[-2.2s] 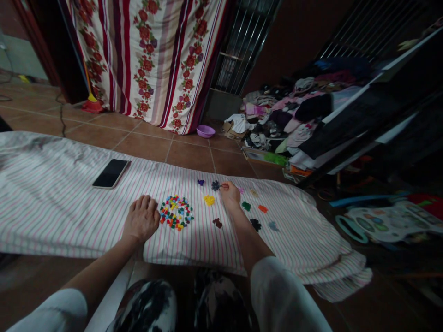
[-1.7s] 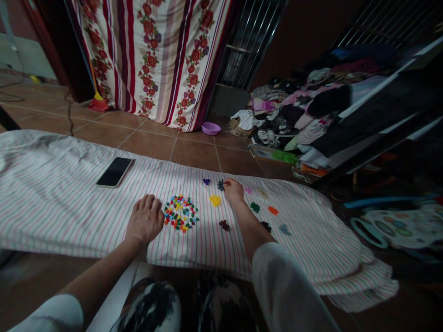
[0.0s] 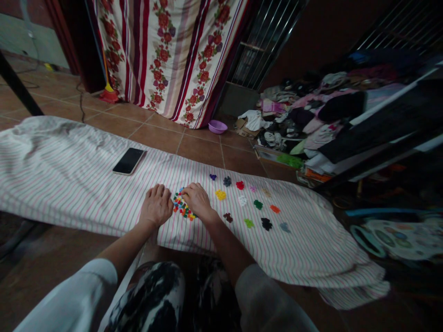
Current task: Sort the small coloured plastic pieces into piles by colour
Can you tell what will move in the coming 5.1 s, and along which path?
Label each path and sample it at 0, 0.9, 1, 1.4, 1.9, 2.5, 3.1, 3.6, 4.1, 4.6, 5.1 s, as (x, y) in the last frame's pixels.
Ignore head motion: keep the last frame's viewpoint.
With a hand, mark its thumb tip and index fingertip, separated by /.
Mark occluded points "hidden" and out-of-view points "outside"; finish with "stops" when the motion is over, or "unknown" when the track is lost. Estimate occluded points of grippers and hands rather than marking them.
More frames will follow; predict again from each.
small grey plastic piece: hidden hidden hidden (181, 187) (221, 196) (289, 229) (290, 229) (290, 227) hidden hidden hidden
left hand: (170, 199)/(170, 195) (171, 200)/(170, 197) (171, 200)/(170, 197) (171, 200)/(170, 196) (171, 200)/(170, 196) (168, 202)/(167, 200) (167, 203)/(166, 198) (167, 203)/(166, 198) (164, 202)/(164, 197) (166, 216)/(162, 200) (167, 223)/(161, 205)
right hand: (184, 195)/(181, 196) (182, 192)/(180, 192) (183, 192)/(180, 192) (184, 191)/(180, 188) (223, 201)/(219, 197) (293, 234)/(288, 229) (295, 236)/(289, 229) (294, 238)/(291, 227) (302, 250)/(298, 240) (292, 257)/(291, 247) (231, 240)/(223, 233)

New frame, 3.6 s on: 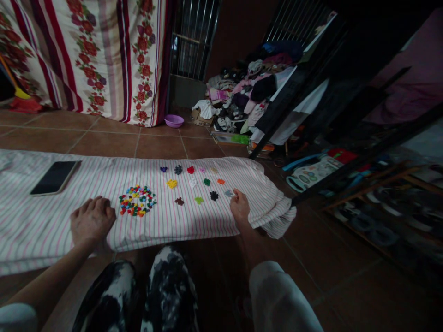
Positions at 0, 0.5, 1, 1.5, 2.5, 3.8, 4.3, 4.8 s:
small grey plastic piece: hidden hidden hidden hidden hidden (141, 190) (153, 188) (197, 192)
left hand: (110, 207)/(110, 202) (108, 206)/(109, 202) (114, 219)/(108, 206) (116, 226)/(109, 211) (129, 229)/(109, 210) (127, 230)/(109, 210) stops
right hand: (236, 198)/(234, 191) (241, 205)/(239, 199) (233, 213)/(234, 206) (178, 218)/(174, 214) (146, 194)/(140, 197) (146, 195)/(140, 193) (154, 193)/(149, 191) unknown

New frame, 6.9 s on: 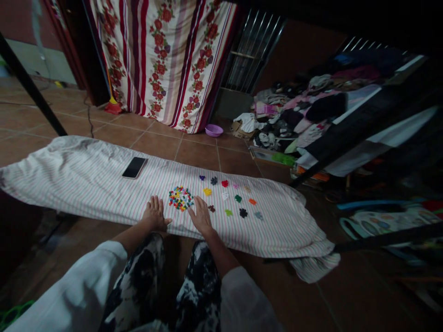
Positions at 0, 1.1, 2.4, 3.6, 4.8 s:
pile of mixed coloured plastic pieces: (181, 198) (185, 200) (175, 190) stops
left hand: (170, 218)/(160, 201) (191, 213)/(187, 195) (179, 195)/(180, 190) (183, 199)/(178, 185) (179, 199)/(171, 185)
right hand: (190, 208)/(193, 198) (199, 204)/(197, 197) stops

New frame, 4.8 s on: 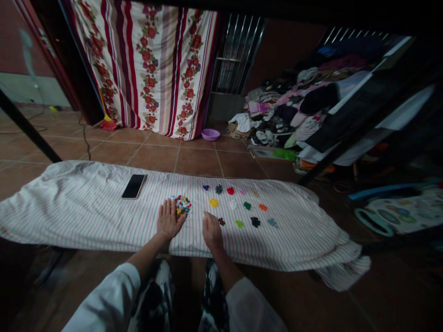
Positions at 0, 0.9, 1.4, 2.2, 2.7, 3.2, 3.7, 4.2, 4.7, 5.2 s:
pile of mixed coloured plastic pieces: (181, 207) (185, 205) (186, 211) (189, 208) (192, 208) (191, 205) (193, 204) (191, 208) stops
left hand: (184, 216)/(174, 201) (193, 218)/(195, 205) (180, 212)/(184, 205) (196, 217)/(192, 201) (198, 210)/(195, 198) (196, 216)/(196, 204) (197, 218)/(198, 206) (189, 225)/(190, 212) (173, 220)/(173, 210) (172, 221)/(173, 211)

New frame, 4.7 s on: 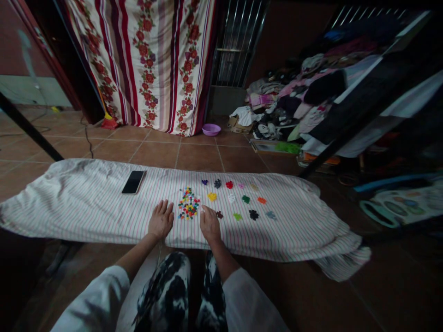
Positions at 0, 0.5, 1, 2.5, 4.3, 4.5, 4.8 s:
small pink plastic piece: hidden hidden hidden (193, 189) (241, 188) hidden hidden
right hand: (204, 213)/(201, 207) (205, 215)/(199, 209) (190, 194)/(186, 192) (194, 192)/(192, 190) (245, 191)/(242, 189) unknown

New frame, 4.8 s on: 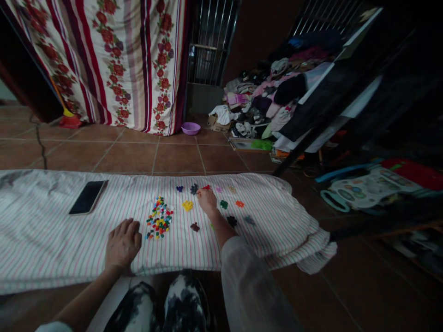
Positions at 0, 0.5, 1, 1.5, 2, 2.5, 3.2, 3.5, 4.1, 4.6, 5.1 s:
small red plastic piece: hidden hidden hidden hidden hidden (165, 230) (170, 223) (181, 210) (201, 195) (204, 188) hidden
right hand: (200, 195)/(196, 194) (199, 195)/(196, 195) (191, 199)/(187, 198) (171, 228)/(166, 226) (167, 230)/(164, 227) (166, 230)/(163, 225) (171, 227)/(170, 223) (181, 215)/(179, 211) (201, 197)/(200, 194) (202, 194)/(199, 193) (201, 193)/(198, 191)

